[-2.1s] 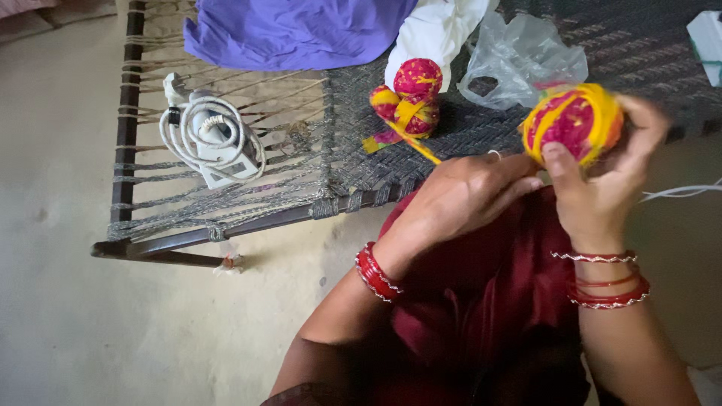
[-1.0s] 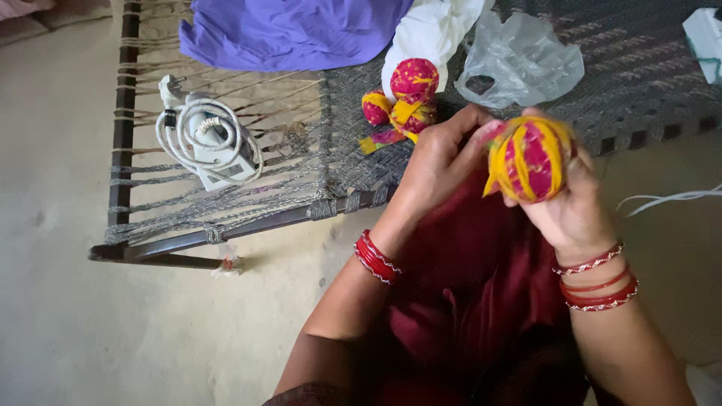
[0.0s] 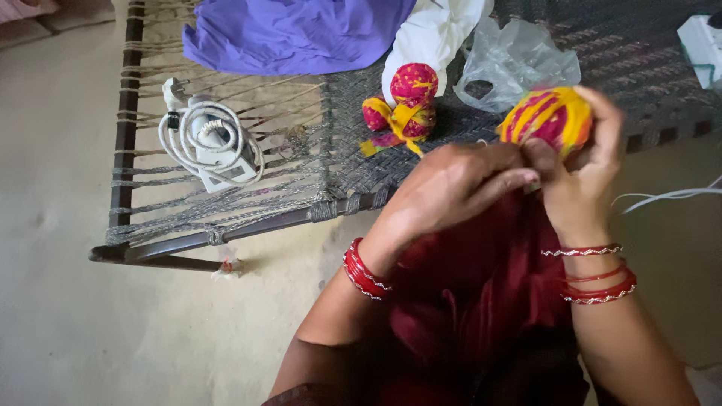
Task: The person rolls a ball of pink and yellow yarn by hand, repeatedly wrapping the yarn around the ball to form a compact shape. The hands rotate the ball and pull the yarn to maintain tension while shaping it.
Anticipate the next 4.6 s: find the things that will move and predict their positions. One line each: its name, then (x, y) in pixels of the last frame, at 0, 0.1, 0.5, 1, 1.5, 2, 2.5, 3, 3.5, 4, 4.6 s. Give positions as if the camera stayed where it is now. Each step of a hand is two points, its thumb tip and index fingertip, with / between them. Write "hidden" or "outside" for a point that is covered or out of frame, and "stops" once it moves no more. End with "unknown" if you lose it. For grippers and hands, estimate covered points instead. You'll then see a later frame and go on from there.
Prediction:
large pink and yellow yarn ball: (547, 124) (538, 130) (499, 183) (519, 171) (542, 150) (531, 154) (541, 153) (567, 112) (502, 172) (522, 169) (561, 141)
small pink yarn ball: (377, 114) (377, 114) (373, 114) (382, 111) (382, 111) (382, 111) (382, 111) (382, 128) (369, 135) (365, 103) (356, 106)
left hand: (529, 181)/(520, 174) (528, 170)/(517, 165) (508, 139)/(496, 137) (496, 130)/(496, 129) (536, 202)/(519, 111) (525, 203)/(501, 119) (486, 134)/(486, 137) (517, 166)/(505, 163) (499, 148)/(486, 149) (490, 135)/(489, 135) (507, 154)/(497, 155)
right hand: (530, 140)/(579, 92) (520, 146)/(556, 97) (526, 187)/(501, 140) (565, 177)/(526, 131) (597, 146)/(545, 113) (546, 160)/(530, 120) (569, 175)/(548, 109) (552, 129)/(601, 82) (506, 175)/(496, 138) (566, 165)/(524, 135) (601, 150)/(575, 100)

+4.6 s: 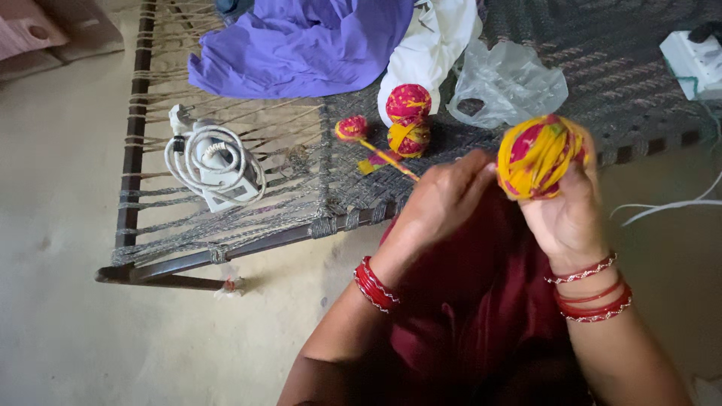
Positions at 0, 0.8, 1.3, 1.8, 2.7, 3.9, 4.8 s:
large pink and yellow yarn ball: (543, 157) (518, 155) (497, 202) (512, 179) (507, 189) (519, 142) (509, 188)
small pink yarn ball: (351, 129) (379, 129) (374, 127) (376, 124) (376, 124) (379, 131) (379, 136)
left hand: (495, 170)/(486, 170) (507, 188)/(497, 176) (489, 154)/(483, 159) (513, 226)/(495, 137) (485, 155)/(493, 141) (516, 197)/(502, 188) (482, 146)/(487, 148)
right hand: (578, 165)/(554, 119) (499, 180)/(528, 128) (529, 195)/(492, 163) (560, 168)/(509, 156) (541, 190)/(508, 153) (521, 157)/(540, 122) (554, 180)/(513, 157)

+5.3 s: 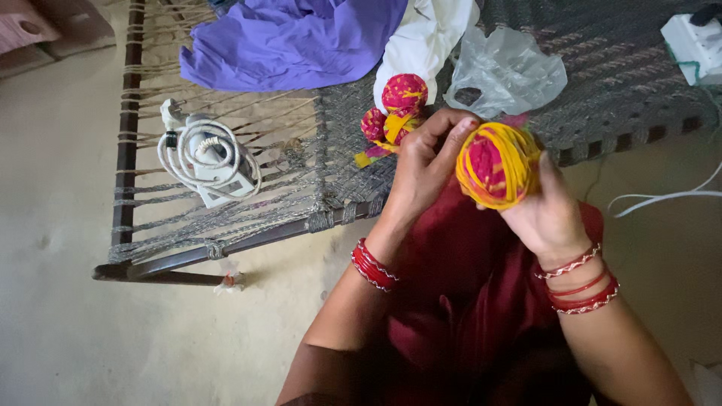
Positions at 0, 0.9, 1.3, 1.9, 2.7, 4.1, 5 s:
large pink and yellow yarn ball: (498, 165) (490, 168) (503, 151) (553, 111) (490, 181) (561, 118) (509, 180)
small pink yarn ball: (375, 124) (375, 124) (375, 124) (367, 128) (357, 140) stops
left hand: (469, 125)/(476, 128) (466, 125)/(469, 126) (467, 129)/(471, 128) (503, 171)/(491, 170) (487, 148)/(475, 146) (513, 180)/(505, 168) (483, 136)/(481, 138)
right hand: (549, 153)/(501, 131) (514, 174)/(498, 130) (533, 168)/(515, 112) (555, 126)/(585, 91) (522, 172)/(490, 141) (561, 133)/(598, 101) (553, 171)/(502, 140)

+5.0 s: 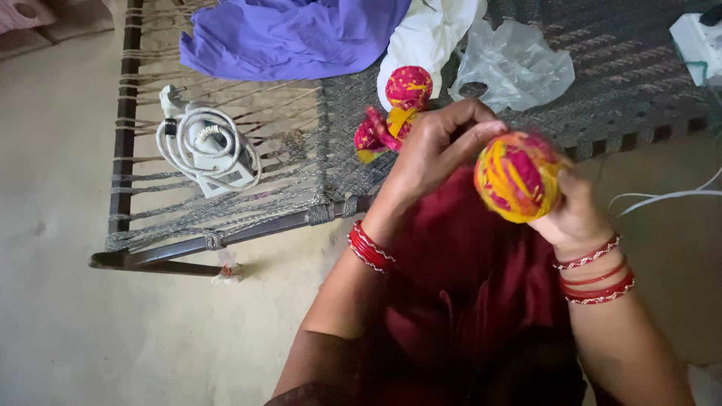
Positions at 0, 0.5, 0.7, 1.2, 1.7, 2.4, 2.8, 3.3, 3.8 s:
large pink and yellow yarn ball: (519, 176) (565, 128) (570, 123) (549, 124) (505, 182) (547, 144) (524, 144) (540, 166) (574, 119)
left hand: (496, 130)/(493, 132) (510, 146)/(506, 145) (516, 151)/(508, 148) (532, 180)/(529, 166) (510, 141)/(501, 138) (541, 193)/(522, 100) (527, 188)/(502, 106) (490, 126)/(494, 121) (520, 166)/(510, 165)
right hand: (566, 167)/(514, 135) (602, 143)/(573, 105) (592, 144)/(595, 102) (532, 135)/(580, 97) (537, 173)/(499, 148) (596, 144)/(556, 109) (585, 136)/(529, 126) (581, 166)/(541, 128) (581, 143)/(608, 93)

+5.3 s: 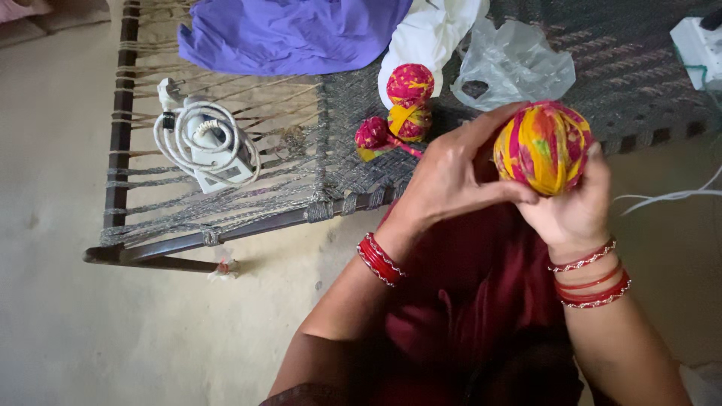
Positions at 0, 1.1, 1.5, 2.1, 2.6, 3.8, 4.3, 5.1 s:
large pink and yellow yarn ball: (544, 148) (553, 143) (562, 117) (507, 180) (564, 126) (504, 178) (538, 151) (523, 149)
small pink yarn ball: (372, 133) (375, 135) (375, 137) (377, 152) (387, 158) hidden (450, 123) hidden
left hand: (532, 202)/(516, 106) (496, 143)/(491, 154) (524, 182)/(513, 180) (497, 126)/(491, 134) (504, 144)/(494, 150) (498, 131)/(492, 137) (535, 205)/(521, 105) (499, 129)/(499, 105)
right hand: (599, 147)/(544, 119) (588, 164)/(564, 109) (547, 133)/(599, 95) (544, 175)/(502, 142) (598, 138)/(573, 99) (533, 167)/(499, 139) (585, 142)/(532, 123) (537, 152)/(511, 110)

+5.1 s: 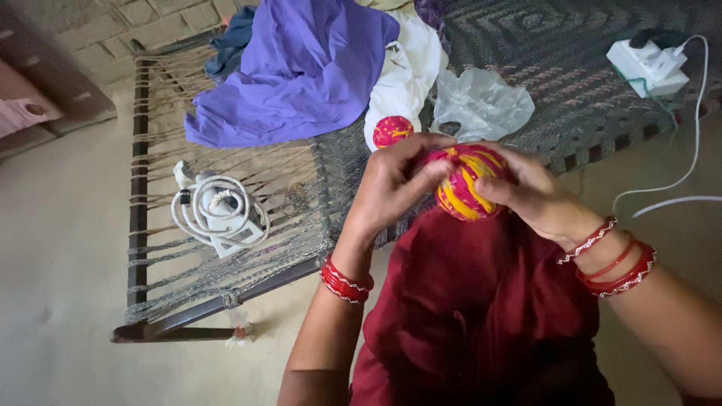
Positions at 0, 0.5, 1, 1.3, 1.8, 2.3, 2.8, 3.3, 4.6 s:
large pink and yellow yarn ball: (472, 182) (470, 173) (475, 153) (479, 125) (472, 113) (456, 178) (462, 181) (470, 168) (463, 167)
left hand: (447, 168)/(446, 149) (430, 141)/(435, 148) (424, 127)/(427, 135) (441, 143)/(446, 155) (460, 171)/(453, 172) (435, 151)/(432, 158) (432, 145)/(442, 150) (483, 214)/(448, 130) (466, 215)/(449, 146)
right hand: (480, 183)/(459, 150) (474, 192)/(466, 139) (483, 171)/(474, 116) (492, 149)/(500, 92) (451, 141)/(496, 89) (460, 177)/(447, 150) (496, 164)/(458, 150) (508, 149)/(468, 143) (452, 210)/(464, 128)

